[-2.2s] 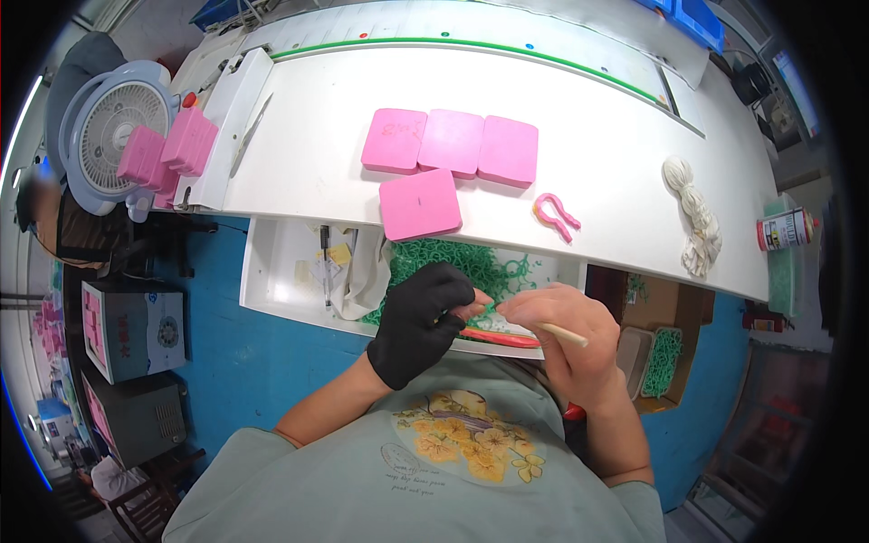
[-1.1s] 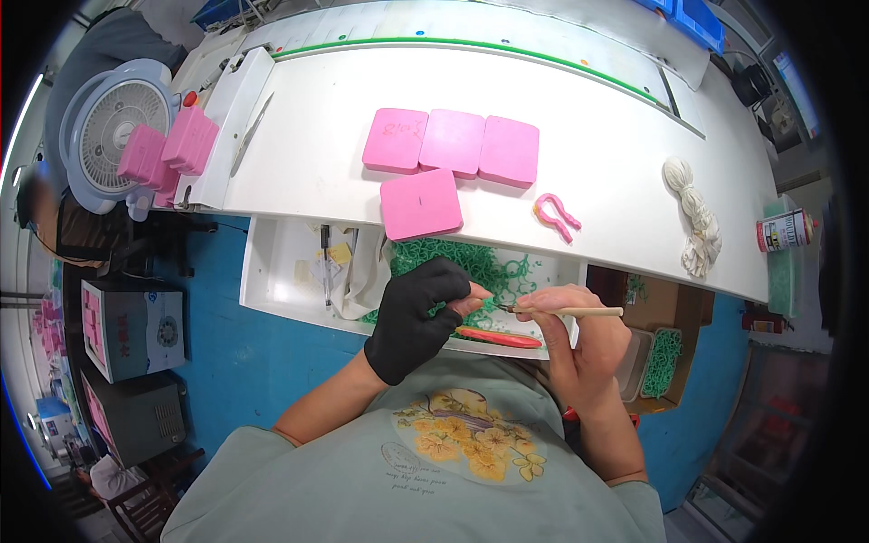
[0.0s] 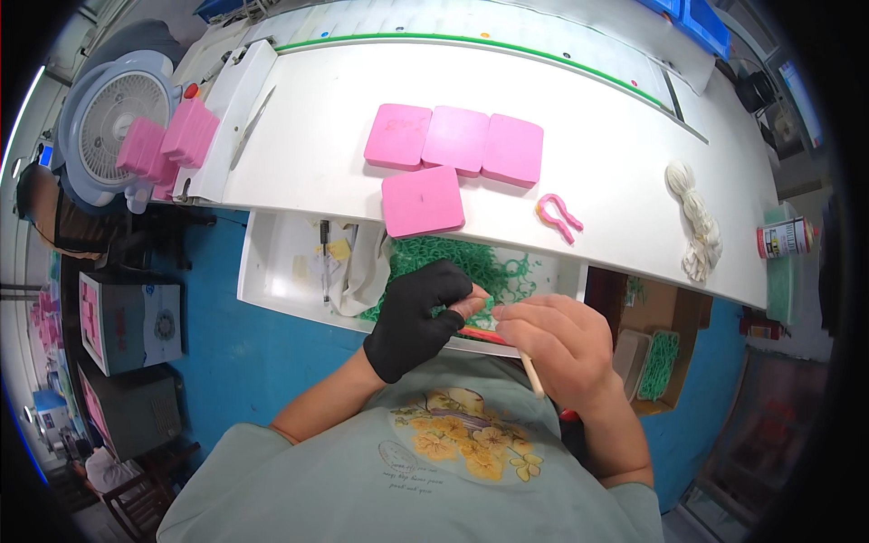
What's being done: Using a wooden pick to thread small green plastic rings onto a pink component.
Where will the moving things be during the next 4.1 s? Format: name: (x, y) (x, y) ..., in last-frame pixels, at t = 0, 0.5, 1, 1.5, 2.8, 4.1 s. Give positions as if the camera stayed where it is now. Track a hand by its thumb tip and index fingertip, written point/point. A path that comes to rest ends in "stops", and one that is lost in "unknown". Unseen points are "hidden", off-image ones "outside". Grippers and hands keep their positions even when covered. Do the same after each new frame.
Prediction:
wooden pick with metal blade: (527, 364) (571, 308) (560, 305) (545, 342) (532, 352) (567, 324)
left hand: (472, 304)/(479, 297) (473, 305)/(480, 295) (473, 307)/(481, 297) (475, 306)/(483, 296) (469, 308)/(481, 297) (464, 289)/(482, 299)
right hand: (506, 337)/(505, 324) (542, 308)/(545, 298) (529, 311)/(532, 300) (512, 328)/(516, 317) (513, 333)/(511, 318) (544, 315)/(553, 304)

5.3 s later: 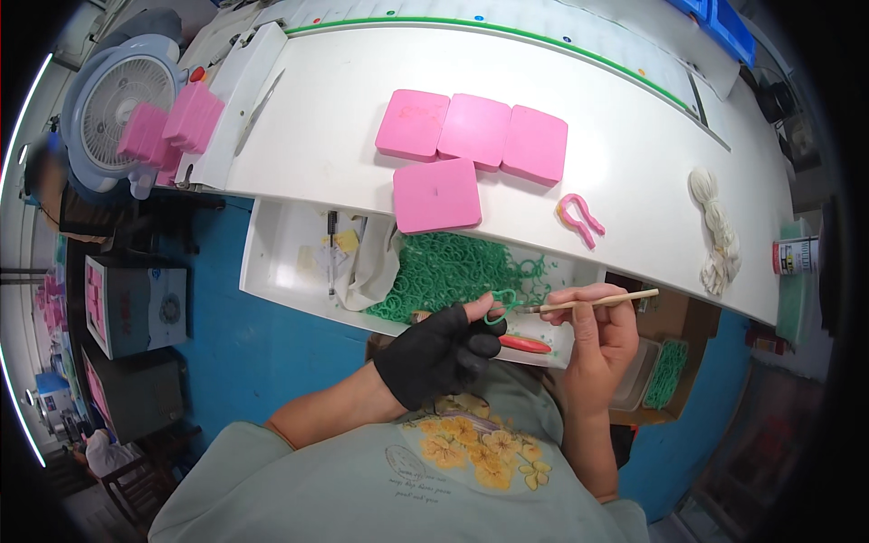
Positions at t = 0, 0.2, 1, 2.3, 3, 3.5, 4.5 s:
wooden pick with metal blade: (591, 301) (617, 304) (613, 332) (551, 372) (565, 365) (552, 375) (567, 329)
small green plastic ring piece: (498, 307) (500, 316) (516, 303) (496, 294) (502, 296) (504, 294) (516, 299)
left hand: (485, 289)/(495, 314) (488, 297)/(500, 322) (501, 309)/(503, 296) (473, 301)/(478, 323) (483, 299)/(485, 327) (481, 300)/(493, 320) (497, 305)/(498, 292)
right hand: (579, 305)/(578, 292) (610, 304)/(610, 294) (596, 327)/(601, 316) (528, 345)/(532, 332) (531, 340)/(540, 329) (525, 346)/(532, 335) (537, 306)/(541, 292)

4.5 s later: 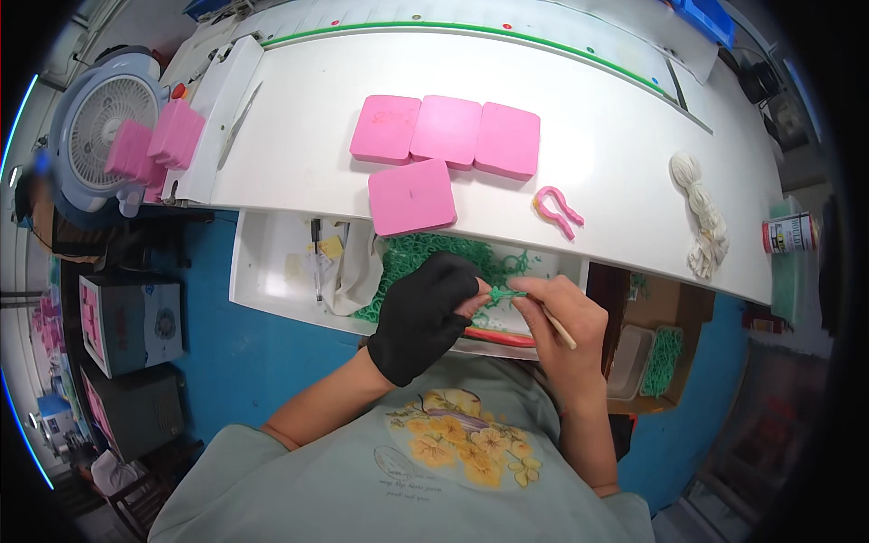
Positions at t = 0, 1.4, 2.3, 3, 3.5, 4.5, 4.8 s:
wooden pick with metal blade: (553, 320) (532, 340) (532, 339) (531, 339) (532, 338) (538, 324) (540, 326)
right hand: (521, 300)/(523, 284) (507, 304)/(507, 290) (506, 305)/(506, 292) (503, 307)/(507, 296) stops

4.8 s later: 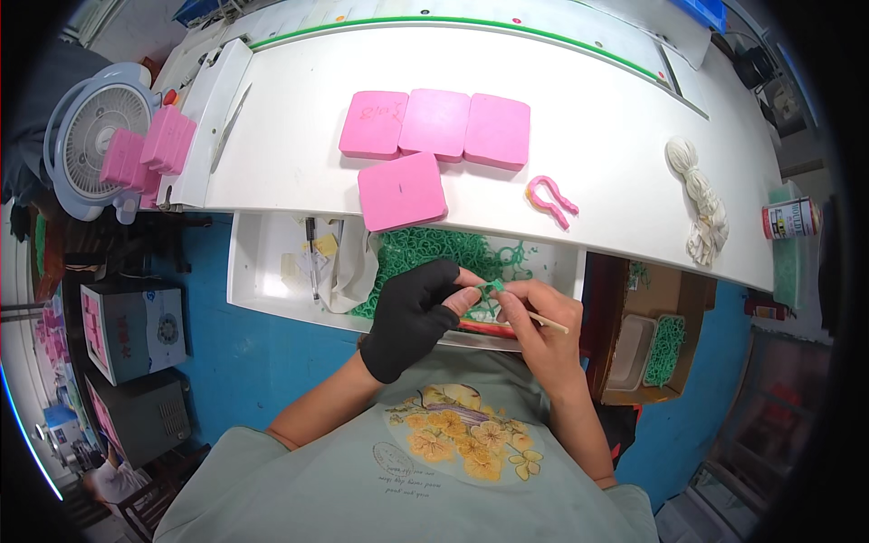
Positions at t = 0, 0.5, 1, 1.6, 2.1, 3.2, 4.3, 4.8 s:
wooden pick with metal blade: (538, 318) (552, 312) (540, 332) (537, 343) (545, 356) (652, 203) stops
pink square rubber mold: (402, 190) (402, 190) (402, 190) (402, 190) (402, 190) (402, 190) (455, 257) (437, 250)
left hand: (472, 295)/(478, 286) (463, 282)/(477, 275) (466, 282)/(474, 284) (462, 284)/(470, 286) (461, 279)/(471, 275) (395, 244)/(370, 203) (441, 271)/(442, 215) (382, 240)/(445, 230)
right hand: (502, 298)/(503, 293) (505, 287)/(499, 314) (501, 296)/(506, 306) (496, 305)/(501, 308) (507, 311)/(517, 311) (657, 206)/(649, 185) (494, 260)/(469, 257) (494, 263)/(467, 262)

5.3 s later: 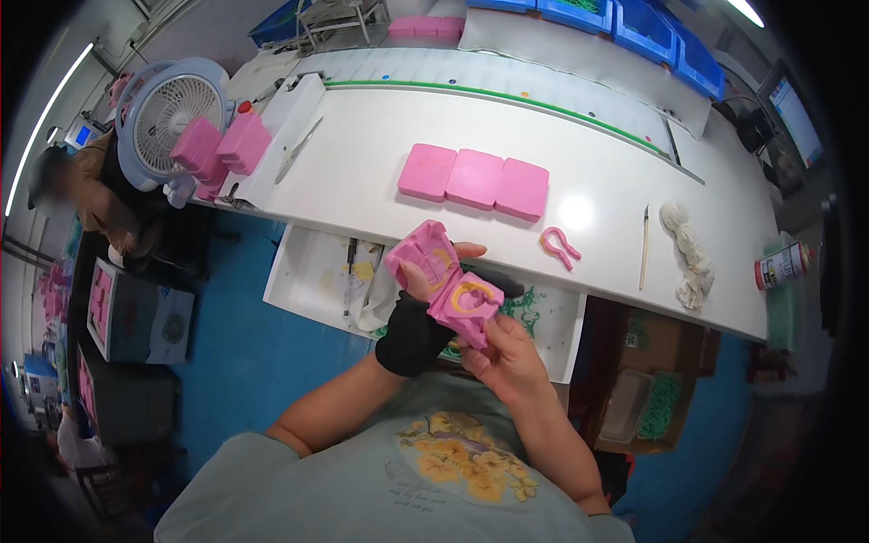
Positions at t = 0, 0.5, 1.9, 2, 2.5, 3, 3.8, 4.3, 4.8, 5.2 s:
pink square rubber mold: (448, 286) (541, 229) (468, 233) (459, 252) (464, 285) (461, 289) (467, 301) (460, 291) (465, 298) (466, 298)
pink looped mold insert: (559, 247) (559, 247) (559, 247) (560, 246) (532, 260) (483, 283) (478, 305) (483, 304) (492, 302) hidden
left hand: (395, 258)/(473, 255) (529, 208)/(575, 194) (462, 226)/(465, 210) (457, 248)/(457, 240) (456, 276)/(457, 272) (450, 279)/(459, 276) (460, 288)/(460, 275) (461, 296)/(452, 267) (465, 293)/(455, 262) (468, 292)/(461, 263)
right hand: (494, 310)/(465, 309) (693, 254)/(718, 234) (576, 265)/(591, 250) (567, 262)/(583, 251) (547, 275)/(558, 271) (494, 293)/(500, 287) (500, 329)/(495, 319) (517, 304)/(523, 285) (486, 307)/(487, 290) (496, 293)/(495, 294)

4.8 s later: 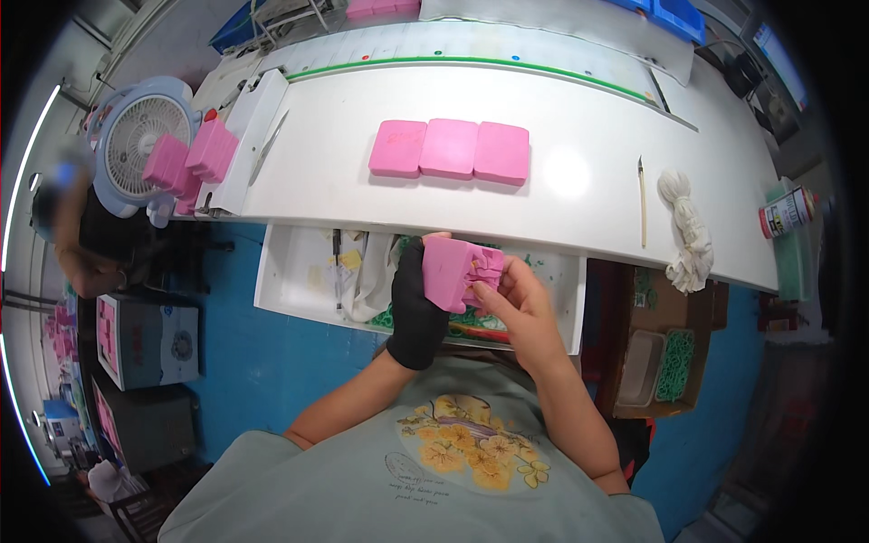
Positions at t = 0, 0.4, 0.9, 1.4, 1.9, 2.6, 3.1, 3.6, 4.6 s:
pink square rubber mold: (459, 274) (461, 274) (459, 272) (460, 279) (485, 285) (508, 285) (554, 239) (587, 219) (555, 198)
left hand: (456, 269)/(442, 238) (460, 268)/(448, 238) (467, 277)/(443, 239) (471, 289)/(444, 240) (475, 295)/(468, 266) (511, 292)/(497, 259) (538, 259)/(529, 233) (588, 272)/(579, 173) (550, 235)/(562, 172)
right hand: (479, 282)/(478, 264) (488, 266)/(488, 267) (479, 289)/(485, 267) (487, 278)/(484, 276) (515, 287)/(506, 282) (510, 300)/(522, 273) (560, 261)/(572, 229) (602, 207)/(599, 192) (696, 211)/(693, 214)

